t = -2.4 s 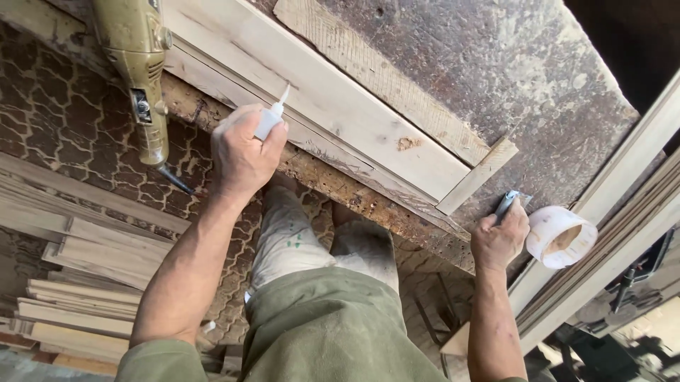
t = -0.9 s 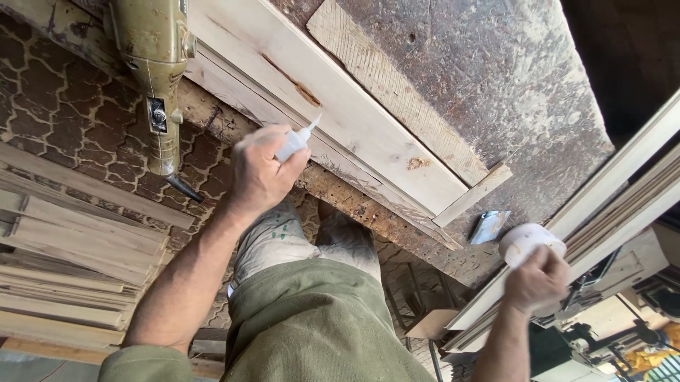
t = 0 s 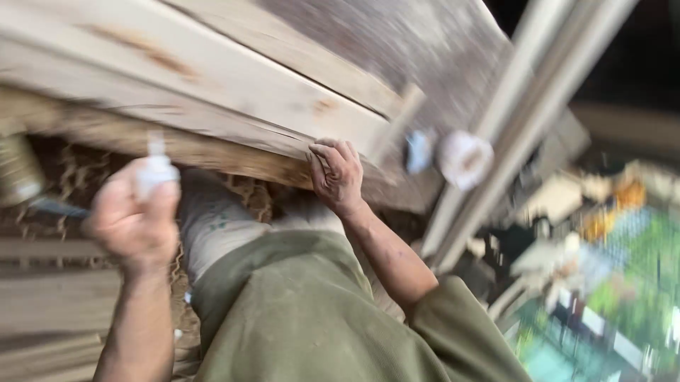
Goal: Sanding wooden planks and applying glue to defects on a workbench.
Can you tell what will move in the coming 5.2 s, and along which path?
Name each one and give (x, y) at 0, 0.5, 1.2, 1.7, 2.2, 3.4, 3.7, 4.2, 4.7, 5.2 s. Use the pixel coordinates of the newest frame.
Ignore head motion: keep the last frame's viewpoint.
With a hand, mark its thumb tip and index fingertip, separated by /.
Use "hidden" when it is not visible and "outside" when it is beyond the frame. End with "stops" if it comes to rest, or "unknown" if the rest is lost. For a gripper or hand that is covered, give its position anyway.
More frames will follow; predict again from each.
small white glue bottle: (156, 176) (258, 192) (8, 27) outside (17, 149) (135, 111) (165, 118) (175, 137) (298, 145) (284, 145)
folded blue sandpaper: (419, 151) (431, 144) (324, 125) (162, 81) (167, 91) (351, 134) (352, 134) (232, 95) (402, 151) (404, 151)
left hand: (181, 179)/(159, 164) (265, 201)/(253, 178) (23, 45)/outside outside (39, 181)/outside (145, 103)/(146, 123) (173, 114)/(170, 133) (189, 138)/(181, 132) (304, 143)/(302, 153) (295, 143)/(286, 160)
right hand: (309, 149)/(315, 146) (426, 160)/(433, 144) (313, 139)/(314, 113) (186, 111)/(147, 75) (209, 119)/(155, 81) (339, 154)/(344, 128) (341, 152)/(344, 128) (245, 125)/(221, 92) (393, 162)/(399, 144) (395, 162)/(399, 145)

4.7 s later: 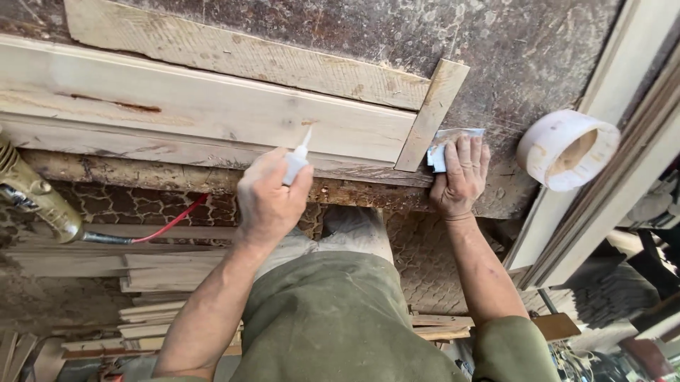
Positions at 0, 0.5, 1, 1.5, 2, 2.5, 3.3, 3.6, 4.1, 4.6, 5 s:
small white glue bottle: (294, 166) (276, 169) (289, 167) (231, 184) (187, 233) outside outside outside outside outside outside
folded blue sandpaper: (452, 150) (452, 151) (451, 149) (452, 149) (442, 153) (410, 219) (305, 244) (338, 249) (282, 233) (261, 223) (217, 166)
left hand: (302, 163)/(300, 174) (288, 165)/(282, 185) (295, 166)/(291, 179) (241, 180)/(236, 200) (200, 232)/(193, 249) outside outside outside outside outside outside
right hand: (441, 163)/(445, 141) (442, 165)/(445, 143) (443, 165)/(445, 142) (444, 166)/(445, 140) (441, 177)/(437, 144) (396, 225)/(405, 208) (300, 259)/(305, 251) (335, 254)/(340, 245) (277, 245)/(284, 236) (257, 234)/(261, 225) (218, 184)/(216, 150)

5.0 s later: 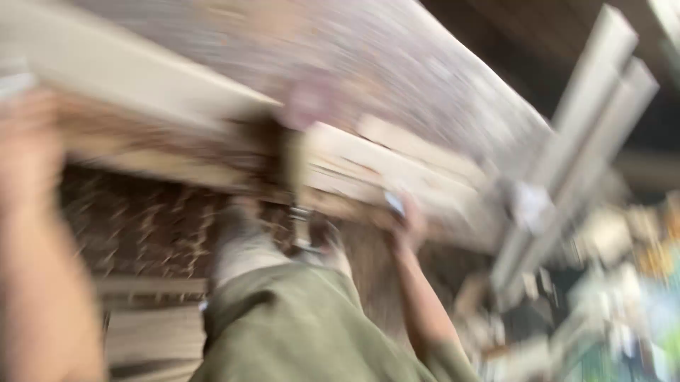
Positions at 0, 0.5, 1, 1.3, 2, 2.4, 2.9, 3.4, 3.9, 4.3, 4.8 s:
small white glue bottle: (13, 85) (191, 254) (186, 264) (116, 241) outside (2, 186) outside outside outside outside outside
folded blue sandpaper: (394, 203) (382, 188) (382, 188) (382, 188) (382, 188) (378, 189) (376, 197) (1, 36) (45, 58) (100, 96) (212, 111)
left hand: (166, 99)/(158, 100) (297, 142)/(294, 145) (193, 259)/(194, 266) (127, 237)/(117, 236) outside (22, 188)/outside outside outside outside outside outside
right hand: (390, 214)/(402, 193) (525, 215)/(527, 217) (537, 199)/(540, 204) (437, 201)/(436, 202) (106, 133)/(110, 130) (347, 203)/(375, 186) (377, 203)/(373, 189) outside (13, 83)/outside (104, 129)/(58, 87) (181, 126)/(192, 95)

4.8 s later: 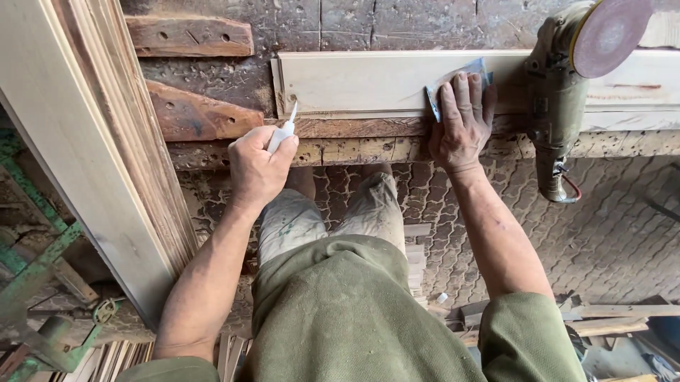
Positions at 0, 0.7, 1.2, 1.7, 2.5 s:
small white glue bottle: (282, 138) (288, 144) (283, 146) (277, 132) (325, 196)
folded blue sandpaper: (457, 89) (457, 88) (457, 87) (457, 88) (355, 183)
left hand: (292, 137)/(277, 157) (297, 142)/(285, 160) (294, 144)/(280, 163) (288, 130)/(278, 149) (330, 205)/(329, 183)
right hand: (435, 116)/(443, 81) (437, 104)/(442, 81) (436, 104)/(442, 81) (434, 104)/(441, 81) (369, 202)/(362, 186)

